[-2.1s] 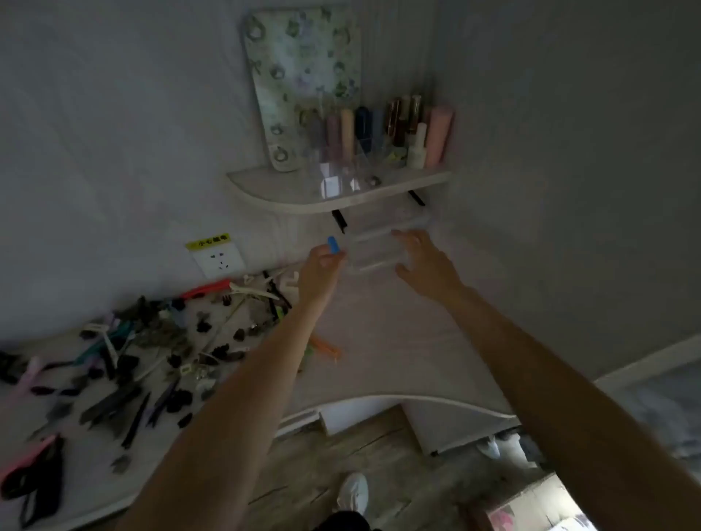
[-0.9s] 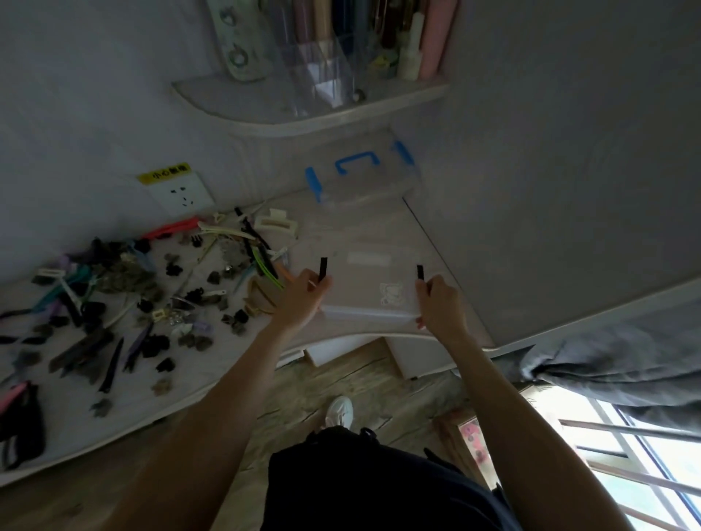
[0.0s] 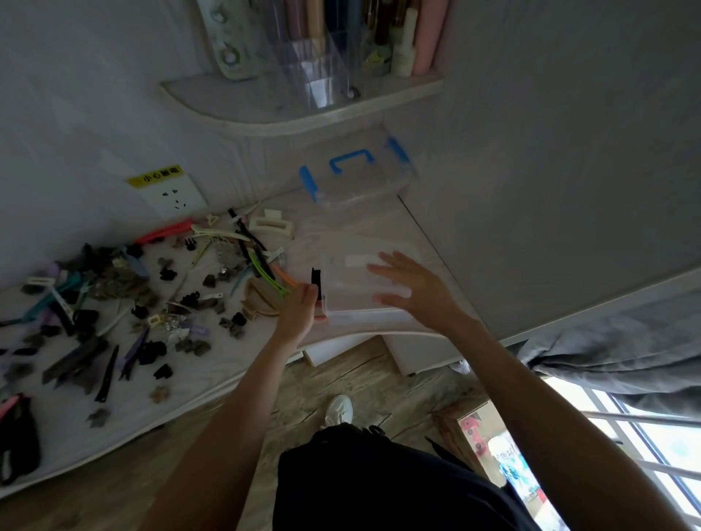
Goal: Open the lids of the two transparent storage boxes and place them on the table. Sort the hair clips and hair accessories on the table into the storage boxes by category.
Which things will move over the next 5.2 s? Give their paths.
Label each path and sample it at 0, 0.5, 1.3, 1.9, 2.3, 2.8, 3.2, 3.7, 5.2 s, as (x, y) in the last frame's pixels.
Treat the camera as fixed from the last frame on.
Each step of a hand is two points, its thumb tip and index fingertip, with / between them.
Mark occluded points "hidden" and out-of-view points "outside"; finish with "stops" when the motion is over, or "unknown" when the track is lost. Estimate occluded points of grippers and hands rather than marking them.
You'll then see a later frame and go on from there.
clear box with black latches: (367, 291) (395, 273) (403, 282) stops
clear lid with white sticker: (370, 276) (464, 245) hidden hidden hidden hidden hidden hidden hidden
clear box with blue latches: (357, 175) (357, 175) (352, 173) (332, 206) (355, 221) (336, 217) (334, 210) (357, 211) (362, 218)
clear lid with blue handle: (353, 163) (353, 163) (350, 160) (334, 192) (356, 210) (335, 204) (391, 159) (429, 188) hidden
tan semicircular claw clip: (260, 298) (260, 298) (260, 298) (260, 298) (260, 298) (260, 298) (260, 298) hidden (166, 309)
bunch of long orange, green and red clips: (269, 272) (269, 272) (269, 272) (269, 272) (269, 272) (269, 272) (269, 272) (269, 272) (172, 276)
left hand: (313, 287)/(323, 294) (343, 286)/(346, 288) (329, 196)/(308, 195) (296, 216)/(298, 225) (298, 223)/(298, 224) (282, 237)/(288, 236) (282, 231)/(287, 231) (327, 226)/(313, 226) (125, 357)/(83, 346)
right hand: (373, 295)/(367, 262) (474, 266)/(478, 235) (372, 221)/(362, 191) (363, 201)/(370, 194) (410, 197)/(404, 191) (334, 254)/(328, 231) (396, 184)/(396, 174) (443, 205)/(438, 171) (134, 325)/(163, 280)

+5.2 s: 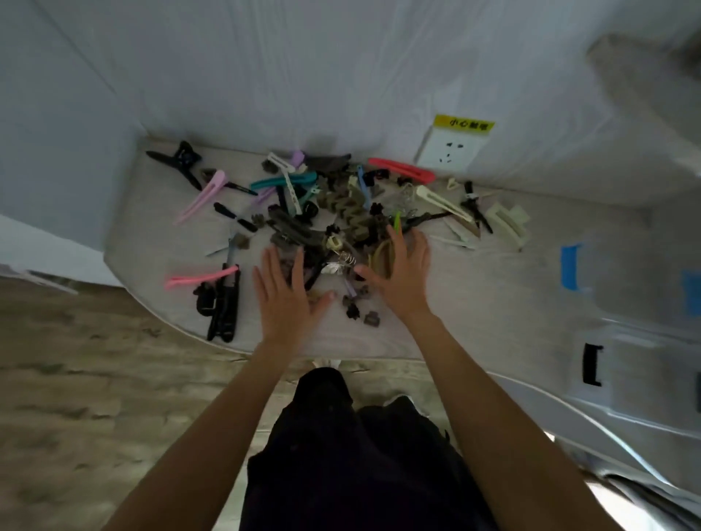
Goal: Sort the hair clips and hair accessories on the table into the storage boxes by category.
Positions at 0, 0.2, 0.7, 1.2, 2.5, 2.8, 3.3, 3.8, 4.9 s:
cream rectangular claw clip: (509, 222) (509, 222) (469, 214) (425, 205) (434, 222) (471, 234) outside (668, 278) (608, 292)
dark brown rectangular claw clip: (294, 228) (294, 228) (294, 222) (286, 225) (299, 220) (312, 201) (641, 268) (604, 289) (594, 280)
bunch of long orange, green and red clips: (398, 228) (405, 264) stops
long black hair clips: (220, 303) (220, 303) (220, 303) (160, 369) hidden hidden hidden hidden hidden
left hand: (333, 286)/(296, 251) (328, 266)/(293, 229) (311, 241)/(279, 227) (208, 288)/(200, 268) (303, 240)/(289, 219) (333, 219)/(305, 190) (661, 292)/(642, 237) (634, 286)/(628, 251) (344, 241)/(351, 207)
right hand: (355, 262)/(389, 228) (444, 222)/(454, 211) (432, 196)/(434, 192) (404, 225)/(414, 206) (437, 223)/(450, 223) (448, 234)/(476, 220) outside (674, 276)/(692, 267) (389, 219)/(398, 202)

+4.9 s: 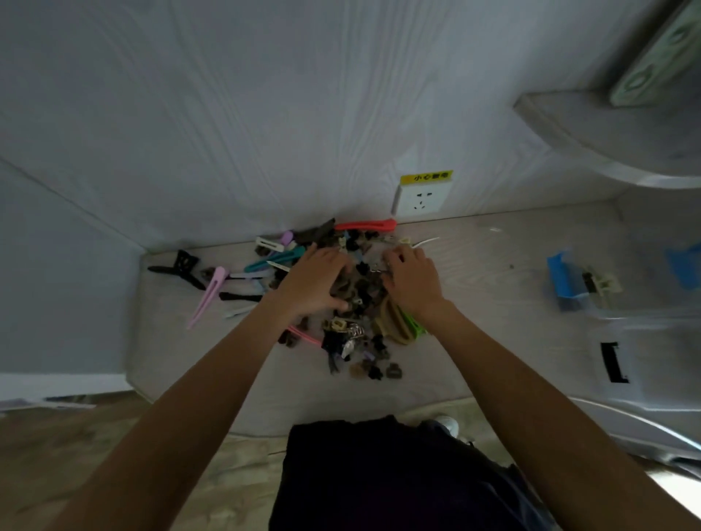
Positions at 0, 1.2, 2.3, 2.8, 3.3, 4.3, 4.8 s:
olive wavy claw clip: (344, 282) (266, 257) (585, 286) (580, 277) stops
dark looped claw clip: (315, 233) (348, 236) (656, 260) (618, 268) stops
large black claw clip: (180, 268) (180, 268) (180, 268) (180, 268) (175, 266) (311, 267) (347, 257)
left hand: (349, 304)/(348, 270) (280, 256)/(262, 249) (604, 290)/(614, 273) (477, 254)/(481, 256) (241, 282)/(237, 256) (319, 271)/(305, 244) (358, 265)/(346, 243)
right hand: (385, 272)/(389, 253) (341, 245)/(354, 230) (685, 265)/(700, 252) (534, 287)/(520, 274) (309, 284)/(306, 250) (395, 276)/(389, 263) (392, 302)/(385, 279)

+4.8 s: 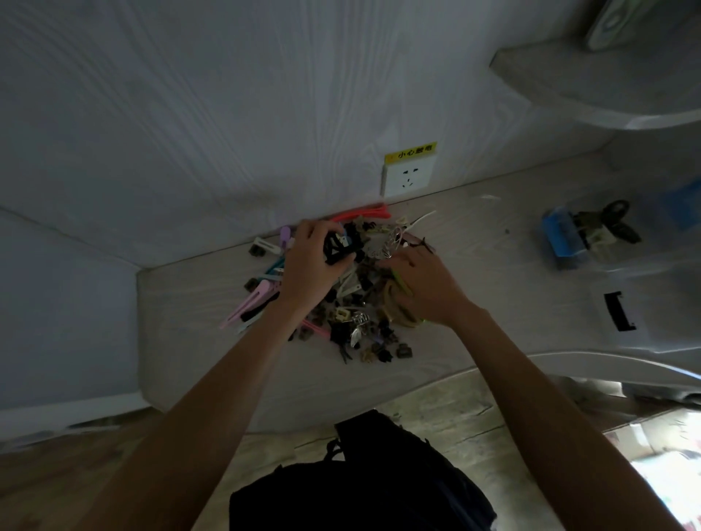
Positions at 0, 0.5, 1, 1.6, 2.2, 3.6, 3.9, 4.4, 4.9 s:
large black claw clip: (342, 245) (366, 245) (578, 216) (616, 227) stops
tan semicircular claw clip: (401, 302) (417, 282) (682, 229) (639, 219) (638, 235) stops
bunch of long pink and black clips: (250, 303) (250, 303) (250, 303) (250, 303) (250, 303) (257, 298) (265, 295) (261, 299) (259, 306)
bunch of long orange, green and red clips: (417, 296) (417, 296) (417, 296) (417, 296) (413, 284) (404, 272) (426, 235) (417, 244) (349, 221)
left hand: (353, 252)/(338, 231) (373, 252)/(372, 239) (610, 209)/(574, 221) (607, 208)/(610, 187) (350, 329)/(329, 314) (255, 314)/(248, 302) (256, 306)/(253, 301) (277, 310)/(250, 306) (267, 317)/(251, 315)
right hand: (392, 284)/(382, 262) (416, 287)/(420, 269) (690, 227)/outside (680, 222)/(676, 179) (431, 316)/(416, 278) (411, 281)/(411, 262) (429, 246)/(440, 238) (415, 263)/(428, 247) (370, 227)/(363, 208)

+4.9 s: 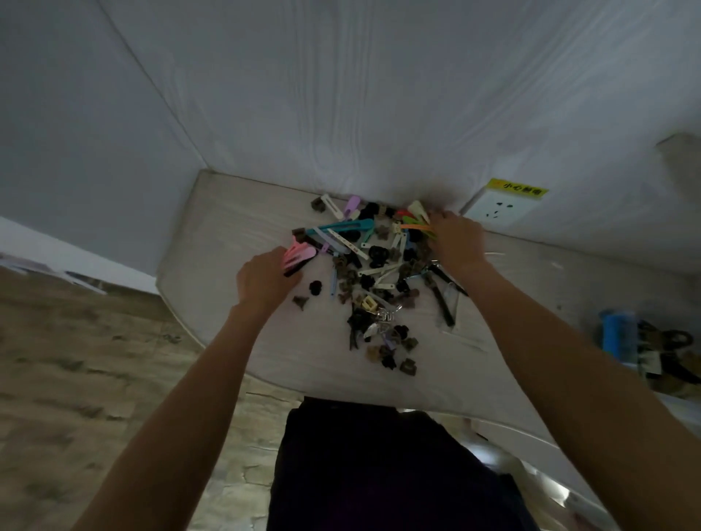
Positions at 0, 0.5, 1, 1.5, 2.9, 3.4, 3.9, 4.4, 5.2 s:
bunch of long pink and black clips: (298, 256) (311, 262) (365, 245) (690, 429) (668, 474) stops
bunch of long orange, green and red clips: (416, 221) (422, 221) (490, 313) outside (700, 466) stops
bunch of thin black and white clips: hidden hidden (439, 302) (439, 302) (439, 302) (446, 314) (445, 319) (468, 316) (460, 305)
bunch of thin beige and black clips: hidden hidden hidden (484, 289) (484, 289) (487, 293) (480, 289) (502, 323) (509, 350)
left hand: (299, 270)/(284, 261) (300, 269)/(289, 259) (370, 262)/(365, 248) (675, 449)/(681, 452) (401, 342)/(398, 327) (444, 311)/(470, 300) (439, 311)/(450, 306) (468, 317)/(475, 307) (462, 312)/(460, 297)
right hand: (434, 237)/(437, 216) (424, 234)/(445, 223) (481, 299)/(472, 304) outside (485, 370)/(475, 347) (512, 330)/(508, 326) (481, 299)/(496, 284) (510, 335)/(515, 331) (525, 364)/(524, 359)

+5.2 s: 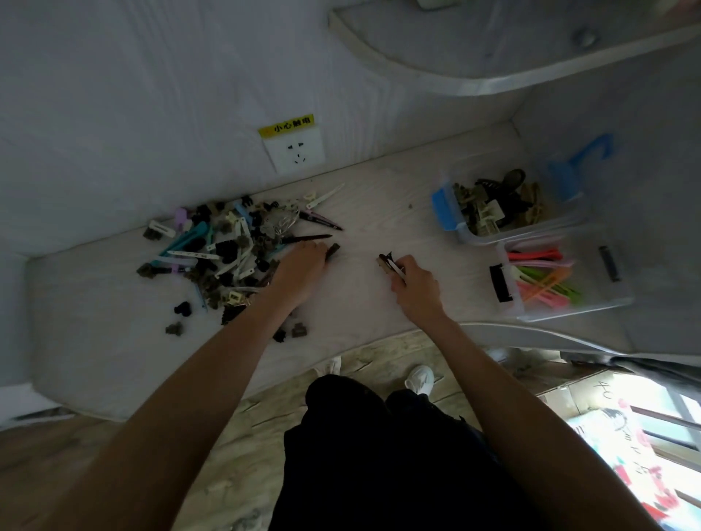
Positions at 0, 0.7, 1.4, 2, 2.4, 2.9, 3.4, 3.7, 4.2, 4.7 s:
clear box with black latches: (558, 275) (558, 275) (499, 281) (470, 261) stops
bunch of thin black and white clips: (331, 252) (546, 250) (457, 299) (486, 285) stops
bunch of thin beige and black clips: (391, 266) (533, 293) hidden hidden hidden hidden hidden hidden hidden hidden
pair of slim dark clips: (314, 228) (314, 228) (314, 228) (314, 228) (314, 228) (301, 246) (332, 244) (350, 231) (474, 259) (470, 270)
slim white clip: (324, 197) (324, 197) (324, 197) (324, 197) (324, 197) (324, 197) (326, 195) (327, 194) (459, 262) (451, 275)
left hand: (325, 258)/(322, 245) (553, 260)/(550, 241) (454, 290)/(456, 279) (302, 272)/(300, 249) (284, 247)/(278, 214) (276, 259)/(276, 236) (305, 210)/(301, 200) (316, 196)/(314, 199) (445, 256)/(443, 253) (321, 276)/(327, 265)
right hand: (394, 272)/(395, 268) (554, 284)/(558, 270) (496, 316)/(487, 301) (370, 266)/(360, 242) (369, 195)/(382, 168) (305, 262)/(308, 233) (340, 248)/(341, 240) (355, 241)/(357, 235) (476, 267)/(476, 233) (374, 286)/(364, 271)

